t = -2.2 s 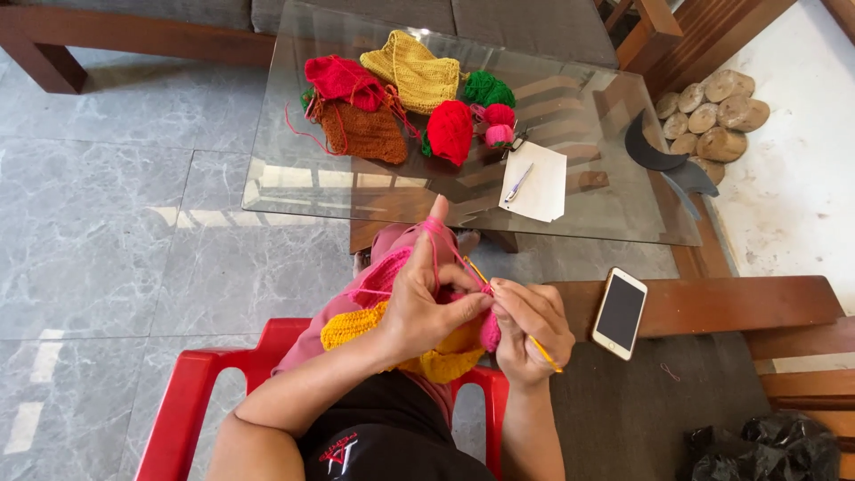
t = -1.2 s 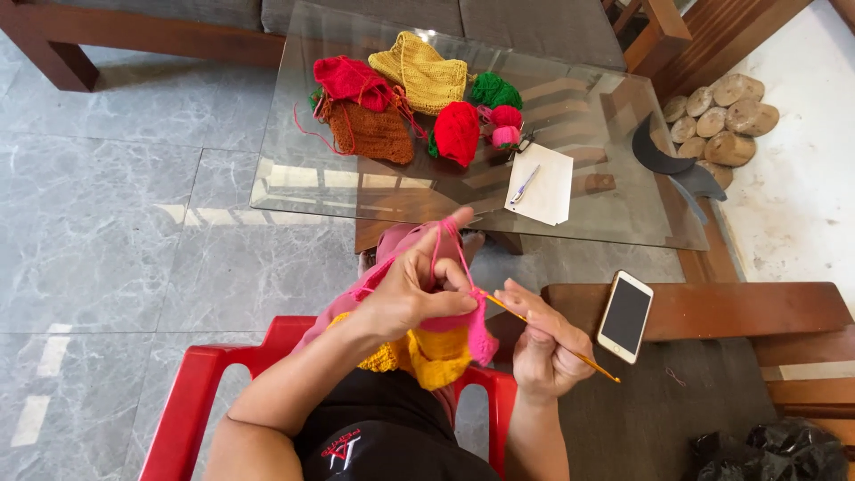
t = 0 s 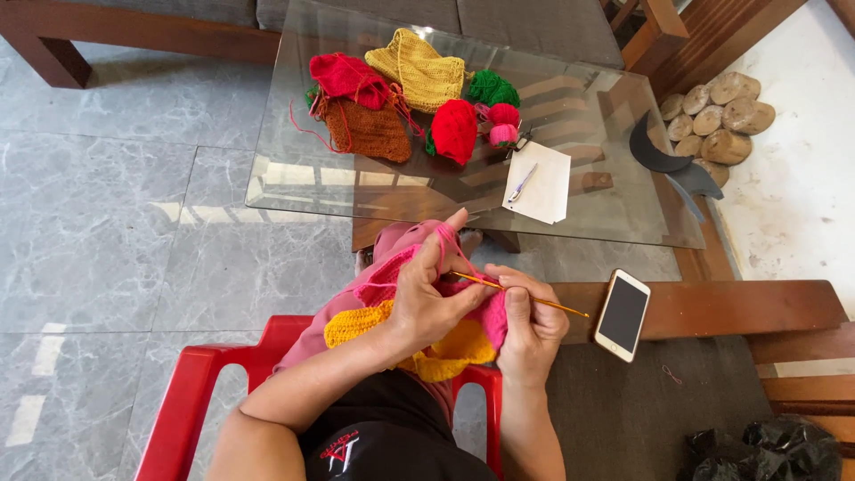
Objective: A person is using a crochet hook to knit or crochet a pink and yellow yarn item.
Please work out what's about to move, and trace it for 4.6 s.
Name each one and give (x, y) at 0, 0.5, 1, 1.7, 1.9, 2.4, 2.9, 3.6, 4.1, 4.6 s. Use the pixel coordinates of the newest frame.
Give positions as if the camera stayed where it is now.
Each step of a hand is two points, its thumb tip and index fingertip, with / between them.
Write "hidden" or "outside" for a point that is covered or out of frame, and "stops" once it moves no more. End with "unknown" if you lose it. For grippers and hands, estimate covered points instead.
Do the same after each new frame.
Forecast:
gold crochet hook: (521, 293) (531, 290) (534, 286) (546, 297) (547, 302) (536, 318) (519, 316) (550, 319) (515, 306) (507, 305)
left hand: (489, 287)/(466, 216) (502, 273)/(477, 227) (490, 301)/(463, 212) (481, 315)/(487, 252) (478, 312)/(490, 259) (461, 295)/(480, 262) (474, 291)/(474, 243) (470, 294)/(467, 265) (487, 297)/(447, 207) (478, 301)/(437, 204)
right hand: (509, 287)/(497, 287) (518, 277)/(500, 276) (530, 282)/(517, 280) (562, 296)/(540, 295) (558, 299)/(537, 301) (516, 308)/(507, 300) (508, 319)/(502, 301) (549, 314)/(521, 308) (507, 296)/(498, 288) (494, 298)/(486, 287)

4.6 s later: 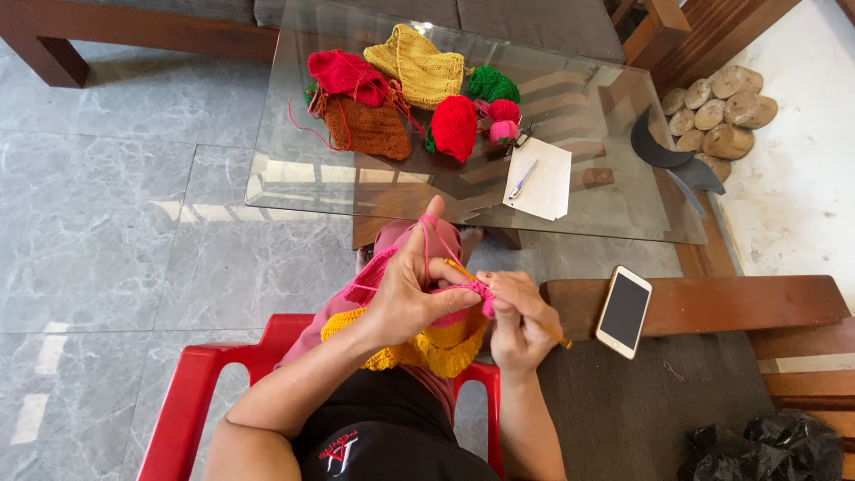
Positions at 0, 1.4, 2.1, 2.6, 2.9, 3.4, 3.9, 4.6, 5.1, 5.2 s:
gold crochet hook: (509, 303) (525, 301) (524, 317) (549, 338) (543, 343) (549, 311) (532, 259) (516, 262) (509, 278) (499, 277)
left hand: (479, 300)/(438, 202) (490, 307)/(472, 221) (484, 300)/(481, 227) (465, 300)/(483, 258) (472, 321)/(495, 261) (480, 309)/(494, 264) (479, 279)/(474, 283) (473, 275)/(471, 280) (454, 273)/(460, 254) (449, 278)/(452, 266)
right hand: (496, 296)/(488, 286) (520, 294)/(504, 289) (521, 318)/(509, 302) (541, 332)/(532, 318) (534, 336)/(526, 327) (546, 308)/(527, 301) (501, 298)/(513, 251) (489, 262)/(491, 246) (470, 267)/(472, 261) (466, 272)/(468, 261)

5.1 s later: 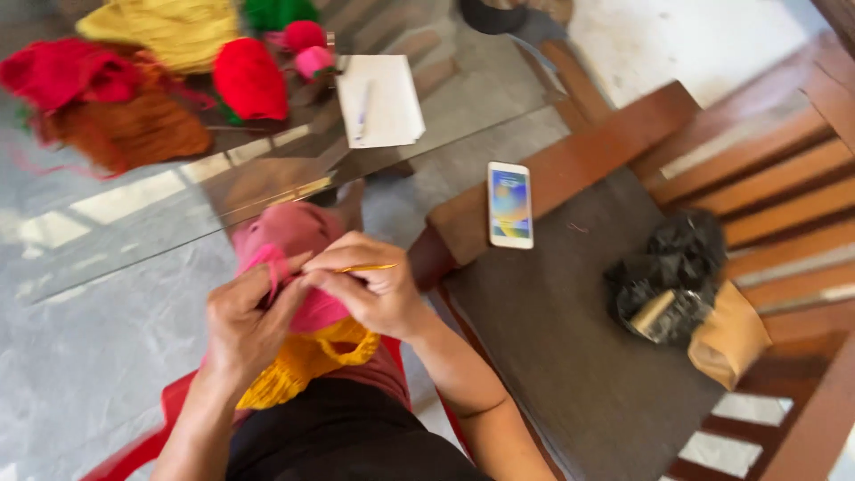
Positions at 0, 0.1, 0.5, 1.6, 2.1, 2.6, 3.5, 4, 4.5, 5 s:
gold crochet hook: (354, 269) (343, 272) (320, 249) (363, 310) (391, 288) (401, 319) (380, 261) (381, 273) (386, 285) (385, 279)
pink and yellow crochet piece: (307, 342) (310, 340) (323, 317) (321, 332) (311, 330) (336, 360) (313, 348) (313, 353) (320, 354) (326, 350)
left hand: (309, 280)/(307, 258) (307, 286)/(306, 272) (279, 278)/(272, 275) (303, 326)/(300, 296) (269, 303)/(274, 244) (380, 314)/(332, 224) (318, 311)/(266, 221) (311, 309)/(286, 227) (310, 304)/(298, 237) (319, 301)/(314, 235)
right hand: (306, 275)/(303, 269) (303, 283)/(299, 271) (347, 254)/(354, 233) (342, 297)/(335, 288) (366, 285)/(353, 280) (382, 298)/(378, 293) (365, 269)/(355, 272) (361, 278)/(356, 277) (356, 293)/(351, 285) (358, 288)/(350, 283)

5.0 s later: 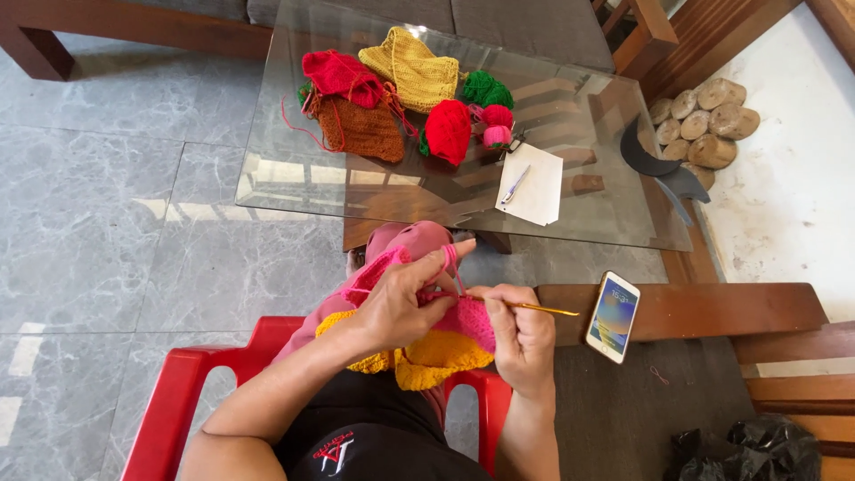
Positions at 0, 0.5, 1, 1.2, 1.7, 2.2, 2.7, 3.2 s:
gold crochet hook: (518, 305) (484, 320) (511, 320) (499, 332) (492, 331) (508, 308) (526, 298) (506, 317)
pink and yellow crochet piece: (440, 343) (430, 336) (420, 334) (420, 335) (420, 335) (431, 337) (428, 329) (436, 338)
left hand: (446, 299)/(470, 242) (461, 291)/(447, 222) (446, 296)/(449, 242) (446, 295)/(449, 251) (441, 288)/(445, 249) (462, 299)/(459, 254) (436, 277)/(453, 238) (469, 299)/(460, 228)
right hand: (492, 302)/(484, 295) (467, 295)/(461, 287) (487, 306)/(479, 303) (480, 308)/(473, 303) (475, 312)/(469, 305) (485, 295)/(481, 296) (510, 295)/(503, 294) (482, 300)/(481, 297)

